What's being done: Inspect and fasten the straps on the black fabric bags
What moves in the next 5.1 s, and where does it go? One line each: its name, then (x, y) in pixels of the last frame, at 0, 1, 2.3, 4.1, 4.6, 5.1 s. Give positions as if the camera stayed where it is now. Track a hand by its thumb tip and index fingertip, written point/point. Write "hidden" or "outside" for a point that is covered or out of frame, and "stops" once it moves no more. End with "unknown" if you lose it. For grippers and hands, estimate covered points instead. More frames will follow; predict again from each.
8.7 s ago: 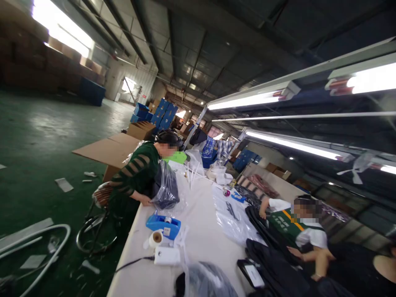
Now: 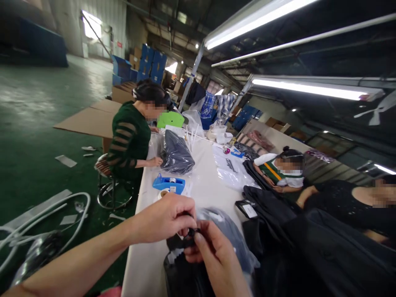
black fabric bag: (189, 274) (193, 270) (203, 248) hidden outside outside
black strap with clip: (191, 235) (199, 241) (192, 215) (164, 233) (227, 259) hidden
left hand: (194, 223)/(192, 229) (202, 249)/(198, 254) (194, 216)/(188, 222) (159, 236)/(161, 238) (224, 283)/(227, 294) outside

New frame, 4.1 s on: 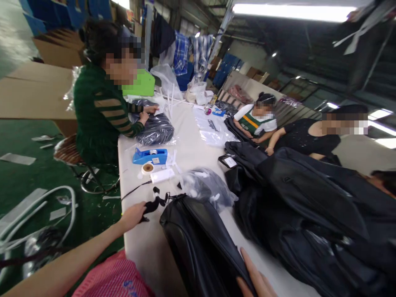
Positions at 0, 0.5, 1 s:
black strap with clip: (153, 205) (206, 218) hidden
left hand: (148, 209)/(151, 209) (205, 240)/(209, 245) (202, 243)/(192, 245)

